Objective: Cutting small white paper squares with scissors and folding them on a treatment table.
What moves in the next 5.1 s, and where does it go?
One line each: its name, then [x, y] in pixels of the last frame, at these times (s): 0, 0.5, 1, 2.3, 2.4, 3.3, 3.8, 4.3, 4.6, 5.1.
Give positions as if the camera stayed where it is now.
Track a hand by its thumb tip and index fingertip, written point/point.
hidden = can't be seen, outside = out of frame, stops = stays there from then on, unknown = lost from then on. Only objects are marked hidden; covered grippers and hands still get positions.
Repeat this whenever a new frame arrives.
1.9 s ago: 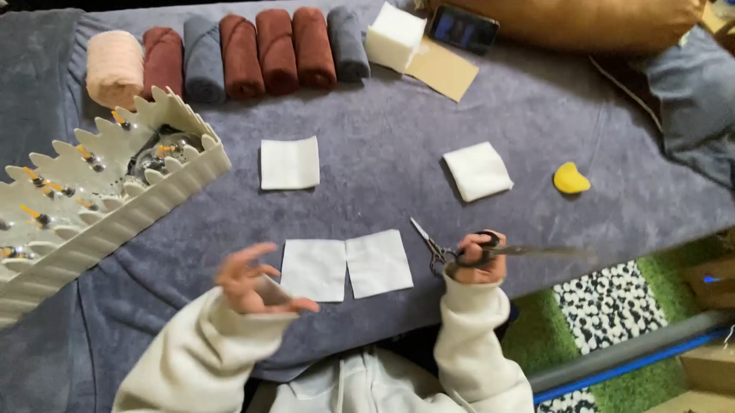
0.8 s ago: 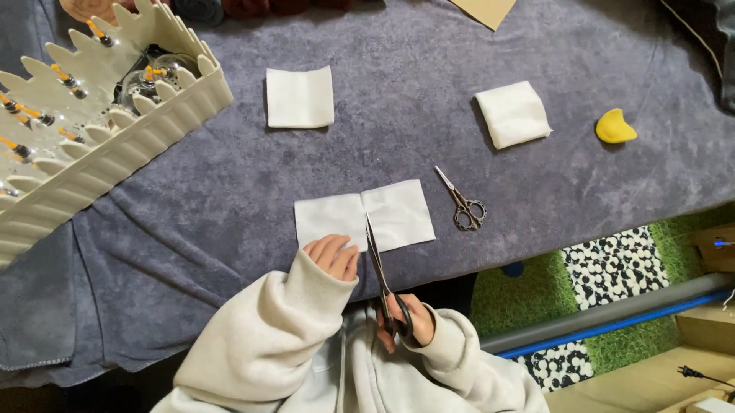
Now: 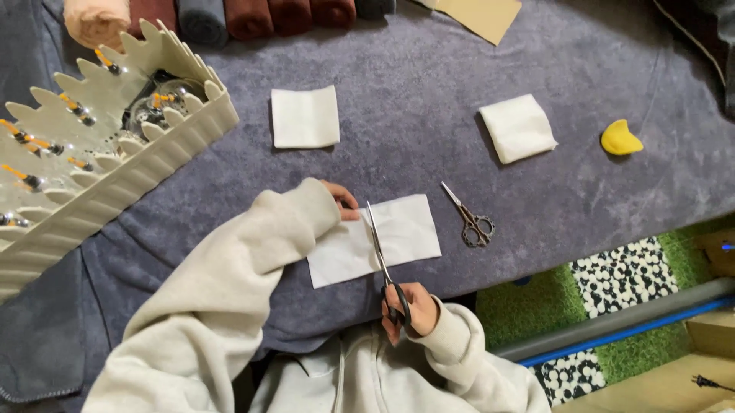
right hand: [385, 295]/[400, 310] [383, 282]/[382, 307] [379, 280]/[381, 301] [378, 271]/[382, 299] stops

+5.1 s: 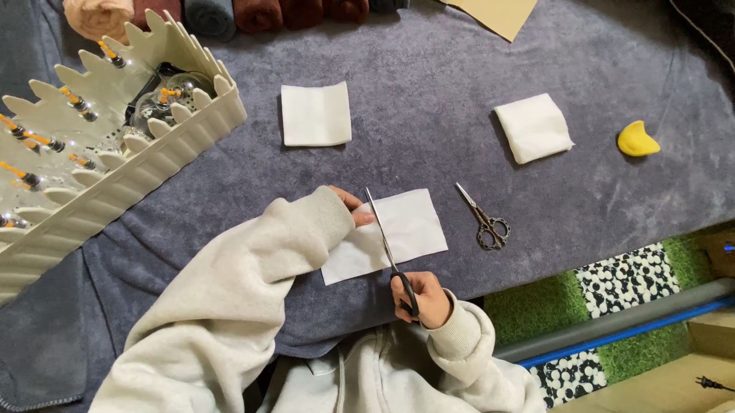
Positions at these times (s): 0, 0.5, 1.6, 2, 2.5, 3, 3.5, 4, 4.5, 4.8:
large black-handled scissors: [392, 262] [392, 255] [390, 258] [392, 252] [392, 248] [394, 245] [523, 219] [509, 198] [516, 201] [516, 201]
white paper square: [355, 249] [355, 249] [354, 251] [356, 249] [356, 247] [355, 248] [354, 247] [359, 248] [366, 239] [367, 236]
right hand: [390, 274]/[402, 304] [387, 269]/[400, 297] [384, 273]/[401, 299] [385, 266]/[400, 294] [389, 260]/[406, 289] [388, 261]/[403, 287] [495, 230]/[497, 254] [510, 225]/[530, 212] [410, 240]/[418, 225] [379, 251]/[391, 240]

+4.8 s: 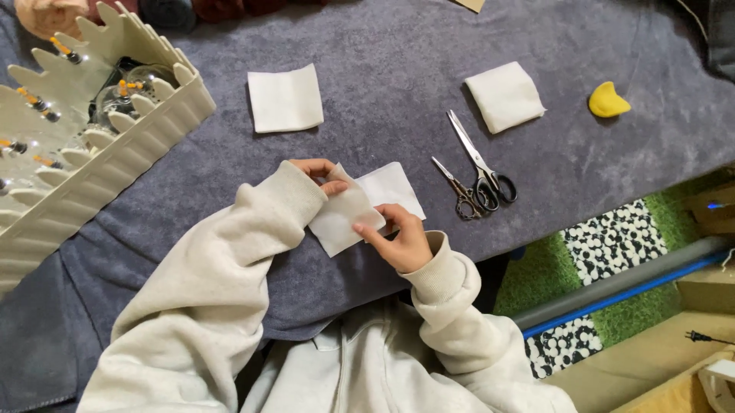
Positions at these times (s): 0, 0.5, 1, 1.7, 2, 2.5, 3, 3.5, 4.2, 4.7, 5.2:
white paper square: [343, 215] [432, 169] [385, 196] [382, 200] [383, 200] [383, 201] [380, 203] [380, 205] [415, 175] [352, 19] [366, 45]
white paper square: [390, 190] [390, 190] [390, 190] [390, 190] [390, 190] [390, 190] [382, 204] [381, 207] [414, 175] [352, 19] [366, 45]
left hand: [353, 180]/[349, 177] [347, 171]/[345, 151] [352, 174]/[348, 202] [345, 186]/[346, 190] [347, 192]/[344, 193] [346, 191]/[342, 195] [344, 194]/[339, 198] [342, 193]/[339, 195] [347, 177]/[339, 185] [347, 175]/[336, 185] [346, 171]/[337, 174]
right hand: [357, 228]/[368, 216] [445, 164]/[451, 161] [406, 199]/[409, 192] [390, 227]/[435, 193] [393, 227]/[436, 192] [402, 225]/[436, 193] [395, 210]/[424, 207] [393, 208]/[421, 201] [437, 182]/[439, 155] [371, 23]/[381, 32] [316, 51]/[332, 50]

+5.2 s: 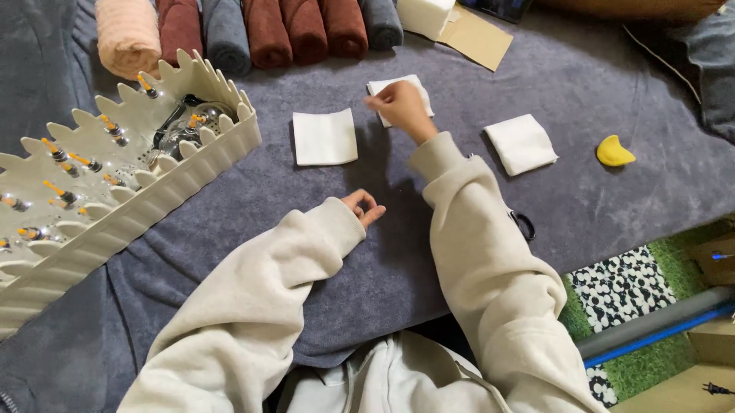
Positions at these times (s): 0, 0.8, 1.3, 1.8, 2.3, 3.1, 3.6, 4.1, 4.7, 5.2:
creased white paper sheet: [325, 138] [325, 138] [325, 138] [328, 136] [330, 130] [328, 124] [325, 132] [320, 120] [386, 188] [393, 192]
left hand: [383, 208]/[373, 210] [356, 184]/[344, 151] [362, 190]/[349, 167] [362, 189]/[349, 166] [342, 162]/[291, 142] [266, 152]/[256, 145] [264, 156]/[262, 151] [262, 155]/[261, 150] [334, 177]/[357, 176] [344, 175]/[363, 189]
right hand: [360, 102]/[372, 102] [345, 128]/[357, 118] [351, 123]/[353, 121] [343, 126]/[354, 93] [339, 112]/[343, 113] [338, 92]/[327, 105] [324, 107]/[322, 116] [333, 102]/[327, 112] [382, 179]/[389, 178] [370, 249]/[377, 210]

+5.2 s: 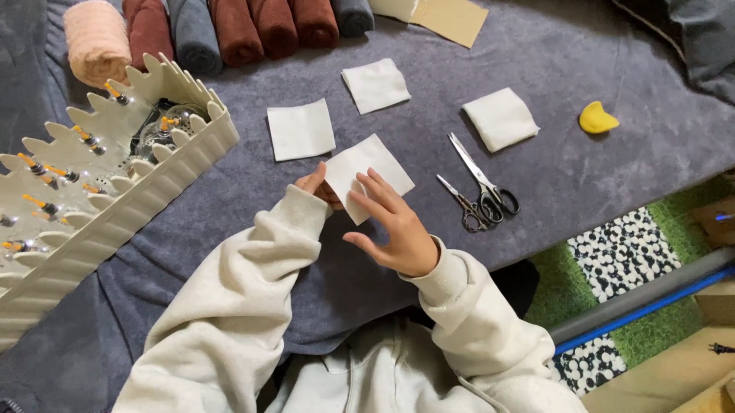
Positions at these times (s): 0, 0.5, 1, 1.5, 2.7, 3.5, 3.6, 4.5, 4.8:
creased white paper sheet: [367, 177] [361, 189] [356, 197] [352, 196] [365, 188] [348, 225] stops
left hand: [319, 164]/[340, 177] [327, 161]/[346, 175] [343, 168]/[356, 178] [350, 182]/[337, 200] [364, 213]/[360, 157] [299, 251]/[304, 229] [293, 259]/[296, 240] [350, 300]/[315, 248] [336, 342]/[312, 280]
right hand: [343, 235]/[346, 195] [347, 231]/[341, 206] [348, 237]/[345, 221] [349, 228]/[349, 225] [384, 186]/[382, 183] [423, 213]/[421, 213] [426, 222]/[425, 220] [495, 205]/[508, 197] [496, 203]/[508, 192]

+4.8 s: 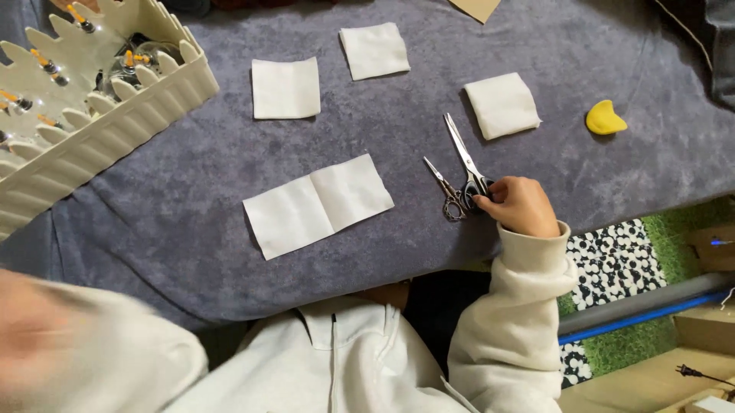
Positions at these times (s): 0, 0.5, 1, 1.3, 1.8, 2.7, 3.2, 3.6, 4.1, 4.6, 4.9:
large black-handled scissors: [472, 171] [477, 174] [422, 261] [379, 282] [360, 288] [339, 273] [331, 264] stops
left hand: [277, 323]/[256, 256] [276, 389]/[338, 330] [335, 241]/[322, 231] [316, 219]/[319, 224] [304, 217]/[310, 224] [315, 217]/[315, 222] [311, 219]/[314, 224] [308, 218]/[312, 225] stops
right hand: [479, 201]/[493, 191] [488, 188]/[482, 201] [431, 292]/[424, 306] [391, 311]/[390, 326] [362, 313]/[364, 327] [330, 294]/[335, 306] [323, 285]/[327, 303] [322, 289]/[327, 306] [320, 289]/[328, 304] [323, 288]/[331, 306] [333, 297]/[334, 309]

